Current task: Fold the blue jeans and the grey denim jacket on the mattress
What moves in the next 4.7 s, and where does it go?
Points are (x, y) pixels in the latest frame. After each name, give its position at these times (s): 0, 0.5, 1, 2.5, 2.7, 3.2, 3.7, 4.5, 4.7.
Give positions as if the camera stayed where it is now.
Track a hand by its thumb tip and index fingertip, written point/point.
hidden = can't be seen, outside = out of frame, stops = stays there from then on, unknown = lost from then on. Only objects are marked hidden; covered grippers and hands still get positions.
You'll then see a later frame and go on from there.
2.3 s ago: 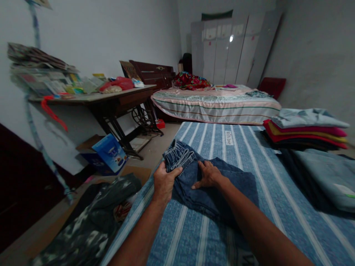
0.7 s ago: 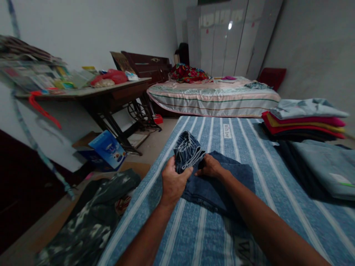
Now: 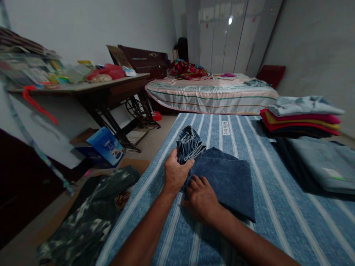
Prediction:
dark blue jeans: (215, 174) (220, 175) (224, 177) (222, 175) (221, 175) (220, 176) (216, 181) stops
left hand: (194, 160)/(186, 151) (203, 165)/(197, 153) (221, 187)/(230, 169) (222, 170)/(212, 156) (222, 170)/(210, 158) (231, 170)/(226, 163) (238, 180)/(228, 164) (229, 181)/(233, 162) (229, 178)/(235, 162)
right hand: (184, 200)/(186, 189) (184, 199)/(185, 183) (193, 231)/(188, 219) (226, 180)/(227, 168) (225, 182)/(227, 170) (227, 185)/(228, 171) (211, 148)/(214, 153) (203, 149)/(205, 152) (201, 149)/(204, 151)

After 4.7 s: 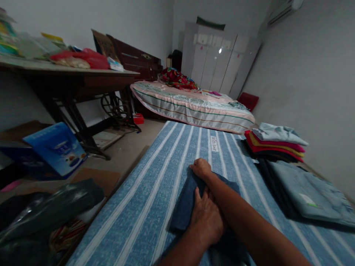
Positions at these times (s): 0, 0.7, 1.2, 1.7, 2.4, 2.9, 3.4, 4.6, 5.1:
left hand: (226, 207)/(231, 187) (232, 206)/(219, 187) stops
right hand: (191, 166)/(194, 168) (214, 161)/(213, 162) (229, 181)/(232, 183) (230, 187)/(232, 185) (228, 187)/(237, 189) (227, 186)/(235, 187) (229, 183)/(232, 183) (231, 184)/(230, 190) (215, 178)/(213, 176)

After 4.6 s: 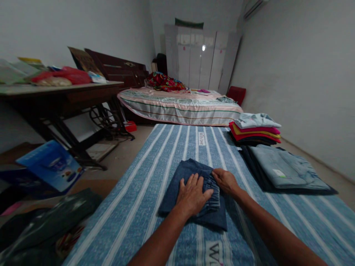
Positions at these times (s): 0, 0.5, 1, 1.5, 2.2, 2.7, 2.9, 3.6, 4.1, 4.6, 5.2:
right hand: (213, 173)/(214, 179) (196, 169)/(197, 169) (191, 180)/(197, 180) (192, 181)/(196, 177) (193, 182)/(198, 180) (192, 182)/(199, 180) stops

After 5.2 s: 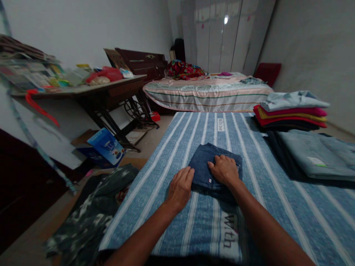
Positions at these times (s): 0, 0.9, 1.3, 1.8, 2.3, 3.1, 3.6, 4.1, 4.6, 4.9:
left hand: (185, 184)/(193, 170) (184, 182)/(189, 169) (182, 183)/(187, 171) (181, 183)/(185, 179) (181, 184)/(186, 178) (183, 185)/(187, 179) (180, 186)/(185, 178) (180, 186)/(188, 175) (181, 185)/(188, 177) (181, 185)/(187, 178)

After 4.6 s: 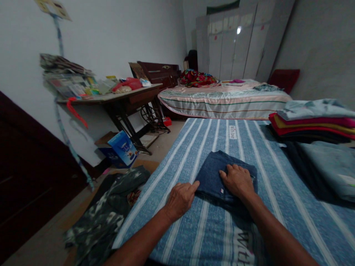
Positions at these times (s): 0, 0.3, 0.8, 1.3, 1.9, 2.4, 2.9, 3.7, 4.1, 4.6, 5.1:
left hand: (192, 191)/(199, 183) (192, 191)/(198, 184) (190, 191)/(198, 184) (193, 192)/(200, 189) (222, 174)/(222, 169) (223, 174)/(221, 167) (234, 168)/(229, 163) (231, 174)/(229, 167) (232, 180)/(229, 168) stops
right hand: (221, 171)/(227, 173) (221, 171)/(227, 172) (220, 170)/(227, 171) (221, 169)/(227, 171) (223, 168)/(227, 170) (222, 167)/(226, 169) (227, 168)/(225, 167) (235, 166)/(230, 161) (232, 166)/(228, 163) (230, 166)/(226, 167) (229, 167)/(225, 169)

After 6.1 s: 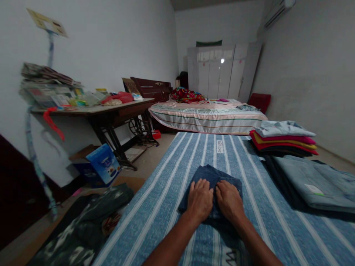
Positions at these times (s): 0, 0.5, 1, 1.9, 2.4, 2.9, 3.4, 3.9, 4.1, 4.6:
left hand: (211, 189)/(210, 183) (210, 194)/(209, 187) (209, 195)/(209, 188) (210, 194)/(209, 189) (209, 194)/(209, 188) (209, 194)/(209, 188) (210, 193)/(210, 188) (220, 182)/(219, 183) (218, 184)/(219, 183) (217, 187)/(217, 182)

